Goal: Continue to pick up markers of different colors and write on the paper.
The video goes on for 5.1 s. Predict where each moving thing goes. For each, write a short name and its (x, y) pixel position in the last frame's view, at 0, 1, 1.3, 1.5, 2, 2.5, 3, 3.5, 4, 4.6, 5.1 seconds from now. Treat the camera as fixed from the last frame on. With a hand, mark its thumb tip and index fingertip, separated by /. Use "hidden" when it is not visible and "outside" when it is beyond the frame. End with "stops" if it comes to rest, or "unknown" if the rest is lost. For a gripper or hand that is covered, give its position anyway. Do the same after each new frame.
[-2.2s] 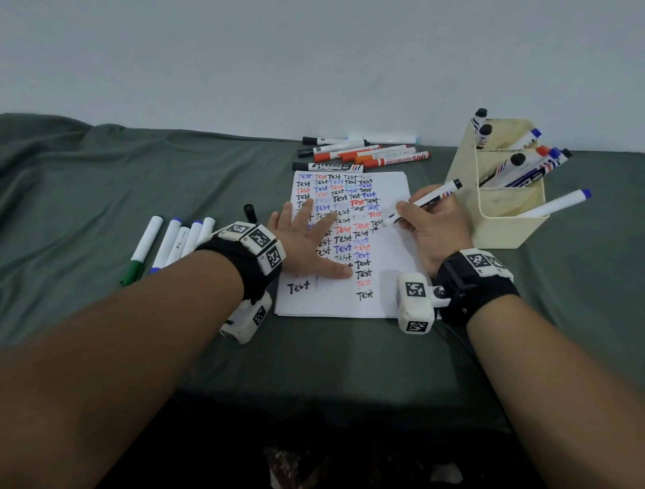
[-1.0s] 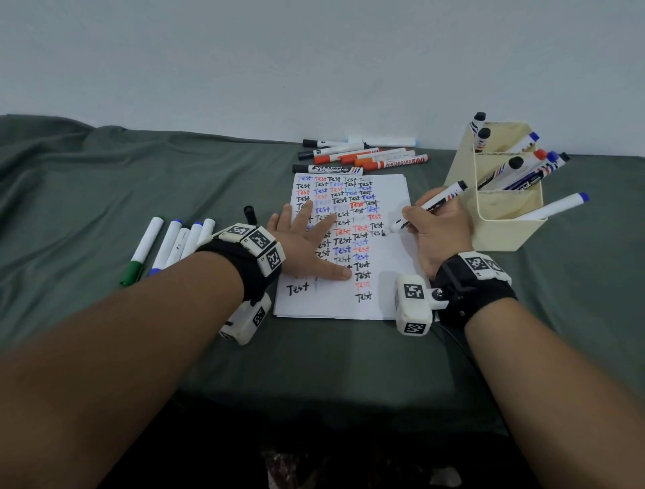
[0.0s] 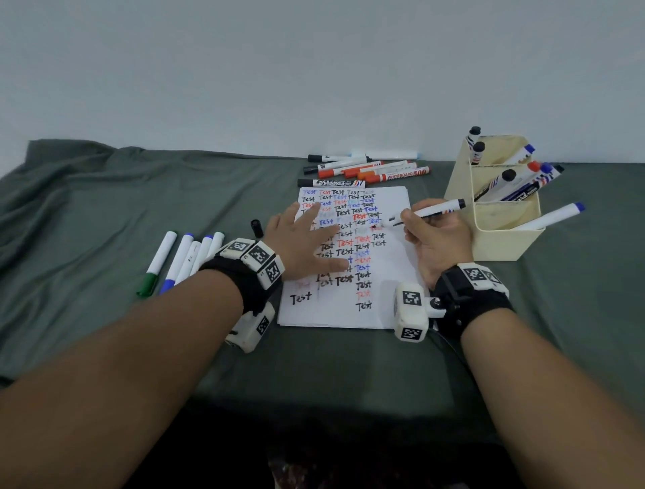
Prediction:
white marker with black end: (427, 212) (392, 220) (385, 226) (383, 228) (378, 226) (390, 216) (489, 74) hidden hidden hidden hidden
black marker cap: (257, 228) (330, 221) (342, 228) (339, 230) (337, 226) (350, 213) (444, 115) hidden hidden hidden hidden
left hand: (349, 264)/(337, 226) (318, 214)/(317, 217) (335, 224)/(331, 227) (334, 228)/(330, 229) (346, 231)/(333, 215) (341, 265)/(321, 211) (344, 264)/(323, 211) (344, 264)/(322, 212) (344, 264)/(322, 212) (333, 206)/(309, 190) (316, 188)/(311, 183)
right hand: (401, 213)/(412, 210) (389, 221)/(400, 214) (381, 227)/(389, 218) (381, 232)/(387, 220) (379, 228)/(389, 219) (396, 222)/(415, 206) (499, 62)/outside (499, 108)/(503, 87) (365, 217)/(374, 181) (371, 229)/(386, 210) (369, 227)/(384, 206)

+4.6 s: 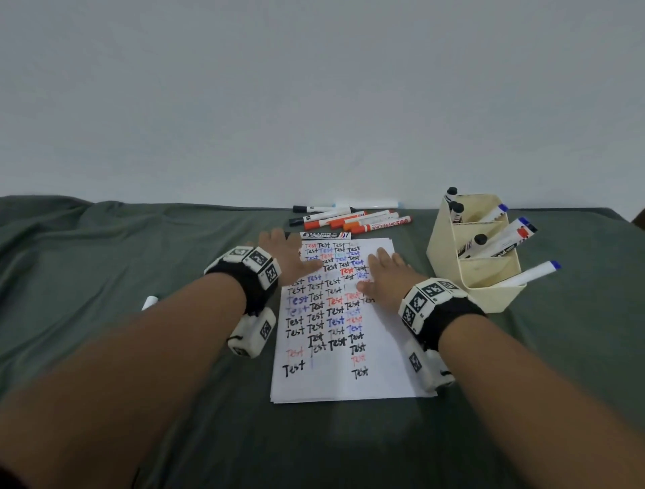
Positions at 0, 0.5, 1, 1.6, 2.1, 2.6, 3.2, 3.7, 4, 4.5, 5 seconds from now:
black-labelled whiteboard marker: (322, 235) (323, 237) (348, 252) (350, 254) (351, 251) (352, 249) (352, 249) (355, 247) (367, 227) (404, 253) (414, 276)
left hand: (320, 262)/(295, 243) (302, 240)/(297, 235) (325, 249)/(326, 250) (275, 255)/(268, 236) (260, 272)/(264, 253) (266, 271)/(272, 262) (259, 268)/(254, 256) (334, 334)/(318, 275) stops
right hand: (359, 283)/(373, 261) (357, 281)/(370, 257) (359, 259)/(360, 248) (359, 260)/(362, 258) (358, 259)/(363, 257) (358, 258)/(363, 255) (359, 257)/(366, 257) (360, 255)/(367, 255) (367, 246)/(355, 225) (404, 240)/(389, 246) (383, 283)/(395, 278)

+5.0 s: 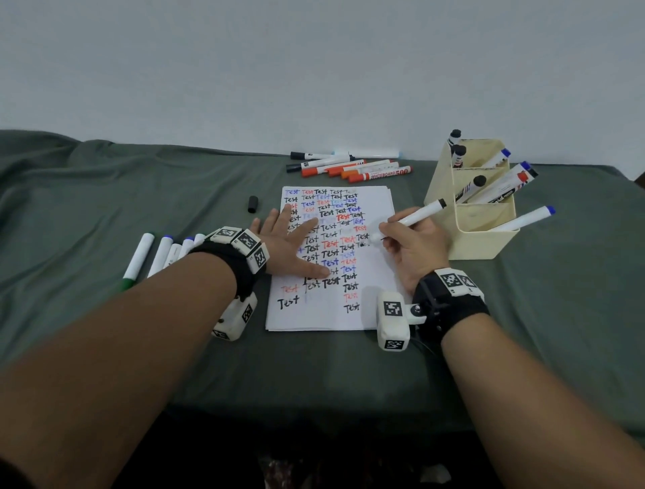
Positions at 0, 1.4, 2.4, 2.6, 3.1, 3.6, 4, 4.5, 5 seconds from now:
black-labelled whiteboard marker: (410, 220) (409, 220) (410, 222) (413, 222) (400, 221) (384, 221) (378, 223) (364, 229) (361, 230)
black marker cap: (253, 204) (253, 204) (253, 204) (253, 204) (253, 204) (267, 205) (285, 212) (321, 224) (325, 230)
left hand: (330, 274)/(315, 219) (331, 274)/(314, 219) (329, 274)/(314, 219) (329, 275)/(314, 220) (325, 252)/(305, 212) (277, 219)/(266, 202) (292, 218)/(280, 213) (330, 235)/(323, 228) (333, 234)/(322, 233)
right hand: (379, 227)/(392, 222) (380, 230)/(387, 228) (382, 232)/(387, 229) (385, 229)/(392, 228) (381, 215)/(383, 213) (381, 218)/(384, 210) (378, 218)/(378, 212) (370, 224)/(369, 219) (361, 228)/(365, 224)

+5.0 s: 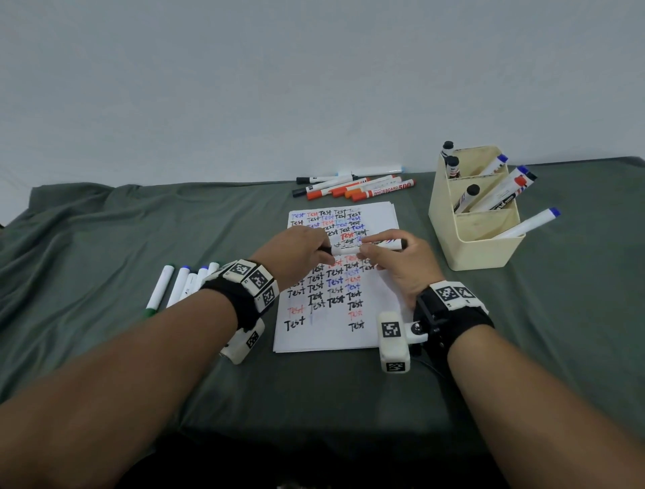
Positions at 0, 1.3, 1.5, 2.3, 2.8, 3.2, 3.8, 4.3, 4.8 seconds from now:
black-labelled whiteboard marker: (365, 247) (480, 113) (489, 153) (453, 192) stops
black marker cap: (326, 250) (436, 159) hidden hidden hidden hidden hidden hidden hidden
red 500 marker: (386, 190) (386, 190) (386, 190) (386, 190) (372, 199) (365, 197) (360, 216) (352, 212) (392, 227)
red marker cap: (359, 197) (359, 197) (359, 197) (359, 197) (360, 201) (356, 197) (364, 187) (356, 215) (349, 241)
left hand: (335, 253)/(325, 253) (330, 272)/(304, 230) stops
right hand: (360, 246)/(364, 241) (486, 103)/(525, 27) (498, 123)/(492, 94) (366, 211)/(369, 196) (362, 202)/(363, 197) (364, 195)/(360, 197) (358, 197)/(359, 190) (362, 227)/(355, 219) (369, 231)/(370, 228)

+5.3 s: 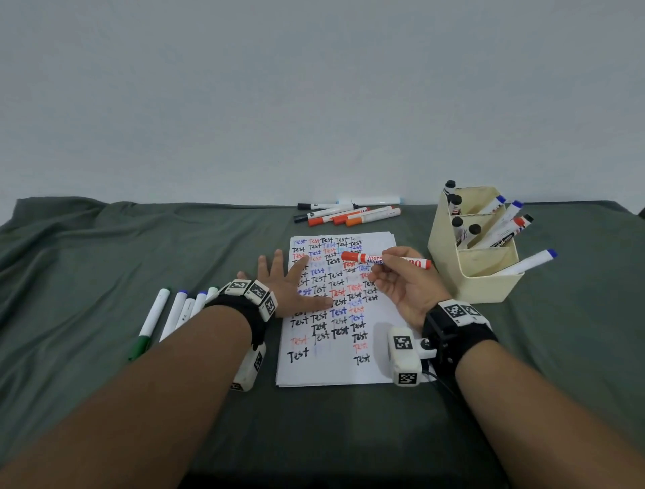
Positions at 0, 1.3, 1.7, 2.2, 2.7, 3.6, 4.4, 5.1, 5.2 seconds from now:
red 500 marker: (389, 260) (377, 265) (382, 264) (381, 263) (401, 259) (407, 272) (410, 271) (414, 270) (417, 269)
red marker cap: (350, 256) hidden (267, 248) (255, 257) (254, 267) stops
left hand: (334, 302)/(305, 257) (355, 284)/(341, 267) (268, 260)/(268, 252) (260, 271)/(263, 252) (332, 339)/(320, 274) stops
right hand: (382, 259)/(383, 255) (372, 266)/(372, 260) (375, 263)/(375, 259) (375, 263)/(375, 259) (381, 260)/(388, 259) (379, 286)/(385, 284) (383, 283)/(388, 282) (389, 282)/(395, 282) (391, 280)/(397, 280)

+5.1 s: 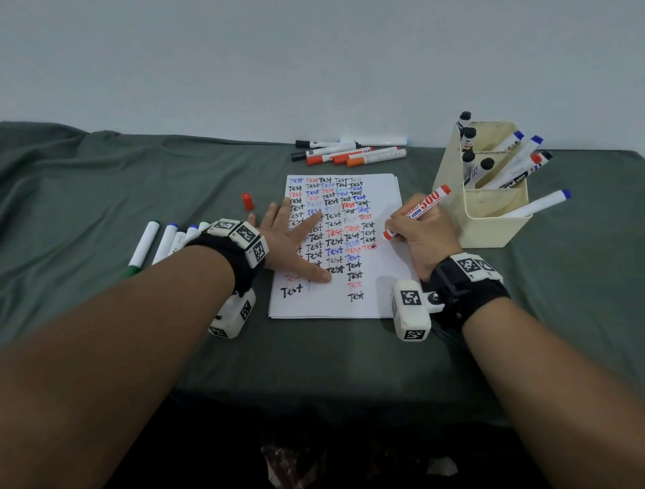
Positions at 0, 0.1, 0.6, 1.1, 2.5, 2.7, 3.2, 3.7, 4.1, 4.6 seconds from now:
red 500 marker: (416, 212) (419, 211) (418, 212) (420, 208) (391, 213) (386, 215) (377, 218) (378, 212) (382, 200) (545, 66)
red marker cap: (248, 202) (248, 202) (248, 202) (248, 202) (325, 212) (333, 218) (336, 221) (336, 210) (348, 200) (499, 112)
left hand: (331, 279)/(320, 212) (330, 279)/(320, 212) (329, 278)/(318, 212) (327, 278)/(317, 214) (314, 203)/(319, 207) (323, 208)/(327, 211) (323, 213)/(330, 216) (341, 233)/(315, 199) (338, 250)/(307, 204) (341, 248)/(308, 204)
right hand: (389, 222)/(396, 221) (391, 220)/(399, 218) (392, 223)/(399, 220) (387, 211)/(399, 208) (393, 215)/(393, 209) (389, 216)/(386, 210) (377, 219)/(376, 211) (381, 212)/(383, 207) (379, 204)/(384, 193) (561, 48)/outside

